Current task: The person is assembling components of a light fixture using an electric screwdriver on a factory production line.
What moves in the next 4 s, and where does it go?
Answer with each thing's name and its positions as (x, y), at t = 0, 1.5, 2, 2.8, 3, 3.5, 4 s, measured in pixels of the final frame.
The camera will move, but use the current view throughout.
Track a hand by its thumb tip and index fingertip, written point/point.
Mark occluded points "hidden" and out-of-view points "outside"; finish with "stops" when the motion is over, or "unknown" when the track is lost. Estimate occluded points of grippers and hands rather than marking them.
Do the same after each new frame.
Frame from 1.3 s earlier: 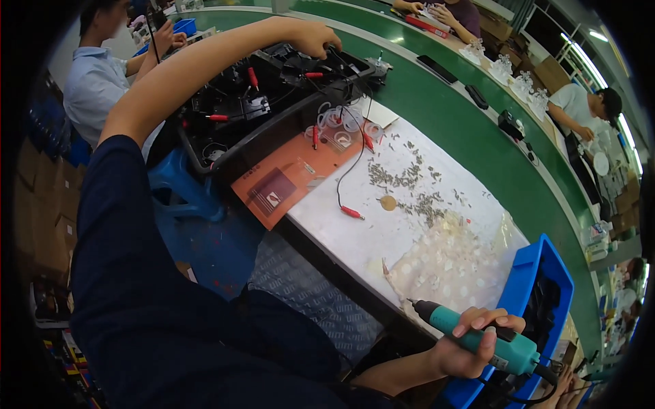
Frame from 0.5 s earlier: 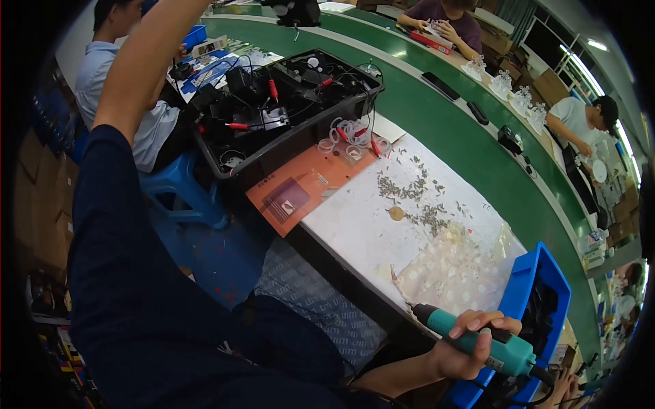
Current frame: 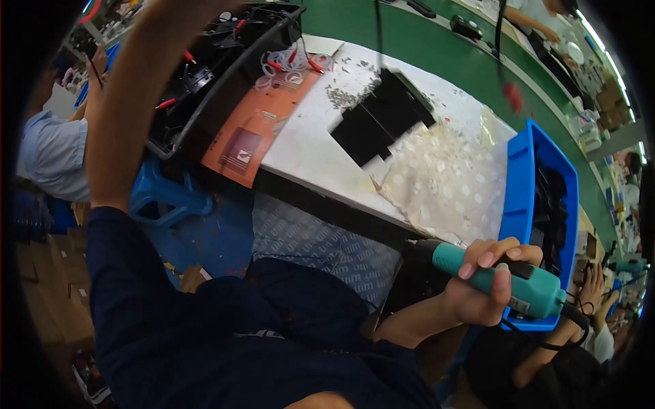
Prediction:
teal electric screwdriver: (496, 276) (493, 280) (479, 239) (507, 191) (509, 188) (446, 218) (403, 225)
black motor box with red-plug cable: (382, 117) (421, 133) (386, 175) (382, 172) (382, 172) (382, 172) (387, 167)
translucent rubber ring belt: hidden hidden hidden (303, 83) (304, 82) (361, 163) (367, 162)
left hand: outside (384, 133)/(412, 92) (334, 182)/(364, 141) (300, 82)/(299, 78) (301, 83)/(300, 79) (360, 155)/(364, 154) (362, 185)/(367, 160)
right hand: (503, 271)/(517, 251) (491, 272)/(508, 252) (494, 235)/(503, 214) (522, 165)/(524, 155) (521, 168)/(523, 152) (404, 218)/(424, 191) (382, 221)/(394, 197)

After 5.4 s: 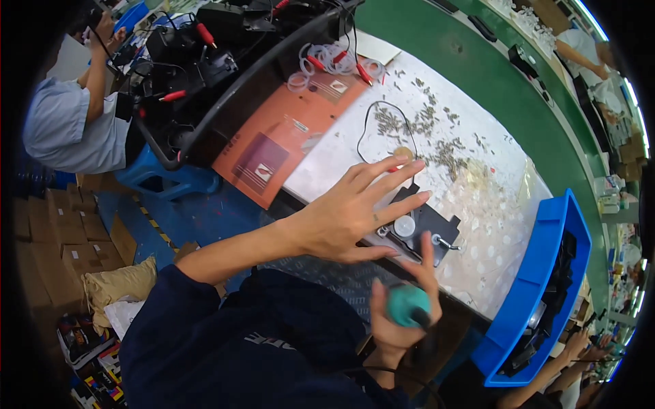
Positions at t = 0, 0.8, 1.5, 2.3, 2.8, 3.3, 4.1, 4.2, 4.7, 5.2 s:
teal electric screwdriver: (407, 305) (530, 351) (522, 341) (500, 328) (498, 332) (495, 335) (510, 324) (513, 327) (505, 354) (513, 357)
small metal screw: hidden hidden (434, 153) (416, 202) (418, 208) (416, 216) (440, 215) (444, 215) (462, 264) (474, 263)
left hand: (394, 249)/(430, 200) (393, 80)/(392, 72) (416, 150)/(428, 150) (398, 175)/(422, 176) (402, 185)/(425, 190) (408, 185)/(422, 202) (274, 17)/(280, 3) outside outside unknown
right hand: (376, 283)/(405, 261) (555, 370)/(575, 348) outside/(577, 387) outside/(568, 400) outside/(567, 404) outside/(564, 405) outside/(586, 379) (556, 405)/(578, 380) outside/(556, 392) outside/(552, 407)

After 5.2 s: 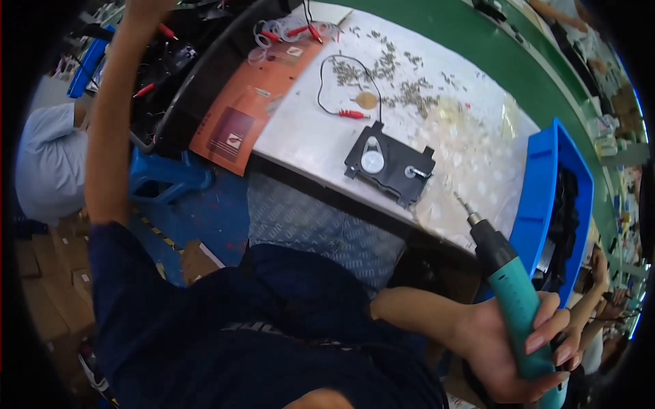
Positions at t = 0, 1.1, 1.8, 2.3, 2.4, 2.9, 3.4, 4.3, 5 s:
teal electric screwdriver: (520, 302) (507, 292) (430, 52) (445, 53) (446, 51) (430, 24) (548, 184) (550, 213) (556, 228)
small metal screw: (456, 195) (432, 197) (359, 98) hidden hidden hidden hidden hidden hidden
right hand: (553, 387)/(575, 362) (553, 371)/(582, 332) (429, 0)/(443, 11) (416, 23)/(442, 29) (413, 25)/(440, 30) (359, 33)/(378, 32) (617, 201)/(612, 157) (616, 243)/(625, 186) (615, 262)/(632, 196)

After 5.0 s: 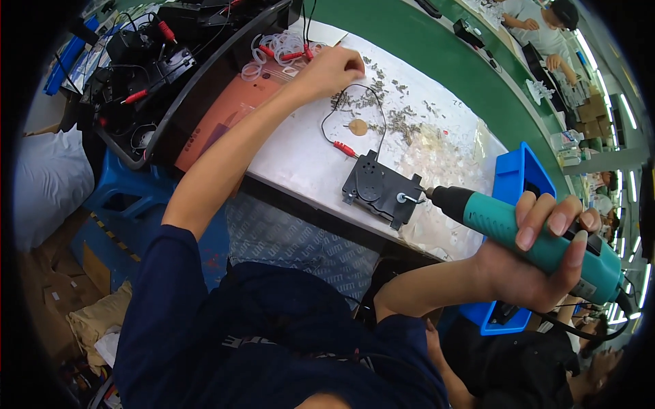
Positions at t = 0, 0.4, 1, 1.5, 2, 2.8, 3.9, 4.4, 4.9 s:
teal electric screwdriver: (532, 237) (514, 260) (491, 246) (490, 235) (412, 166) (382, 137) (368, 129) (363, 110) (526, 261)
black motor box with red-plug cable: (383, 190) (383, 190) (383, 190) (383, 190) (378, 192) (379, 193) (378, 192) (369, 187) (390, 197)
black perforated oval cover: (369, 181) (369, 181) (369, 181) (370, 185) (371, 189) (375, 195) hidden hidden (379, 185)
small metal screw: hidden (376, 178) (368, 193) (358, 194) (327, 183) hidden hidden hidden hidden
left hand: (358, 77)/(357, 72) (358, 170)/(358, 138) (355, 193)/(354, 138) (364, 210)/(364, 137) (357, 205)/(387, 169) (361, 205)/(389, 171) (361, 200)/(386, 169) (354, 202)/(381, 171) (386, 207)/(403, 156)
right hand: (580, 258)/(593, 211) (584, 316)/(592, 285) (575, 300)/(587, 254) (581, 270)/(582, 227) (477, 98)/(440, 65) (385, 74)/(389, 48) (335, 87)/(374, 60) (317, 98)/(343, 81) (587, 305)/(593, 259)

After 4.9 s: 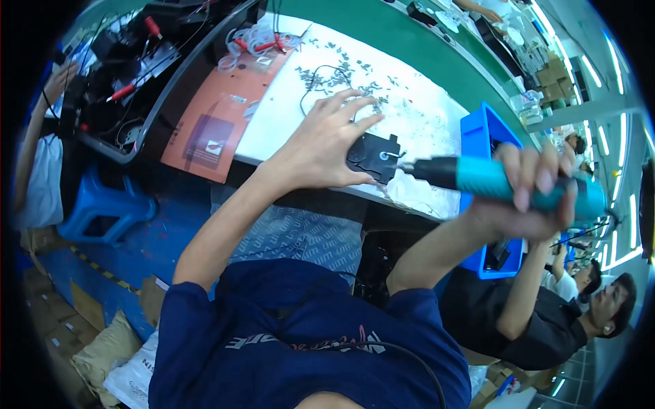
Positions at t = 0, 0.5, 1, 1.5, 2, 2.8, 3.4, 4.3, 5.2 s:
teal electric screwdriver: (507, 182) (518, 261) (493, 218) (477, 196) (483, 221) (474, 214) (473, 213) (386, 196) (385, 198)
black motor box with red-plug cable: (372, 157) (400, 79) (419, 21) (403, 7) stops
black motor box with red-plug cable: hidden outside outside outside (240, 26) (374, 134) stops
translucent rubber ring belt: hidden hidden hidden hidden hidden hidden (233, 67) (367, 114) (361, 126)
left hand: (368, 172)/(377, 124) outside (390, 6)/outside outside outside (253, 84)/(252, 75) (236, 69)/(233, 65) (362, 100)/(363, 102) (346, 148)/(359, 126)
right hand: (571, 206)/(564, 168) (535, 283)/(541, 264) (512, 230)/(518, 214) (493, 198)/(498, 180) (495, 224)/(496, 206) (492, 217)/(495, 198) (489, 218)/(491, 200) (360, 191)/(379, 168) (359, 193)/(377, 170)

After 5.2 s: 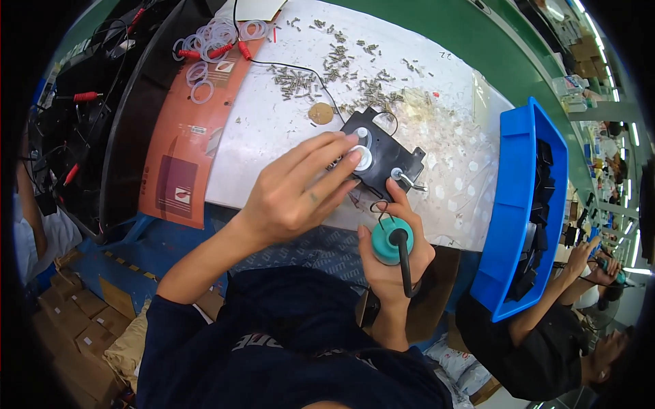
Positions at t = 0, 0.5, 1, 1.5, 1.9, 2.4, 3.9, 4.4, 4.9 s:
teal electric screwdriver: (392, 240) (383, 237) (411, 232) (448, 239) (456, 269) (452, 250) (443, 246) (585, 232) (565, 125)
black motor box with red-plug cable: (380, 155) (371, 156) (379, 161) (372, 164) (372, 164) (372, 164) (366, 166) stops
translucent rubber ring belt: (360, 147) (354, 149) (354, 162) (354, 162) (354, 162) (354, 162) hidden hidden hidden
black perforated oval cover: hidden hidden hidden hidden hidden (339, 50) (345, 162) stops
left hand: (342, 177)/(356, 151) (350, 188)/(363, 161) (338, 202)/(382, 172) unknown
right hand: (362, 229)/(384, 204) (360, 227)/(378, 200) (382, 229)/(396, 197) (411, 236)/(428, 205) (428, 260)/(448, 234) (415, 240)/(439, 218) (404, 248)/(425, 216) unknown

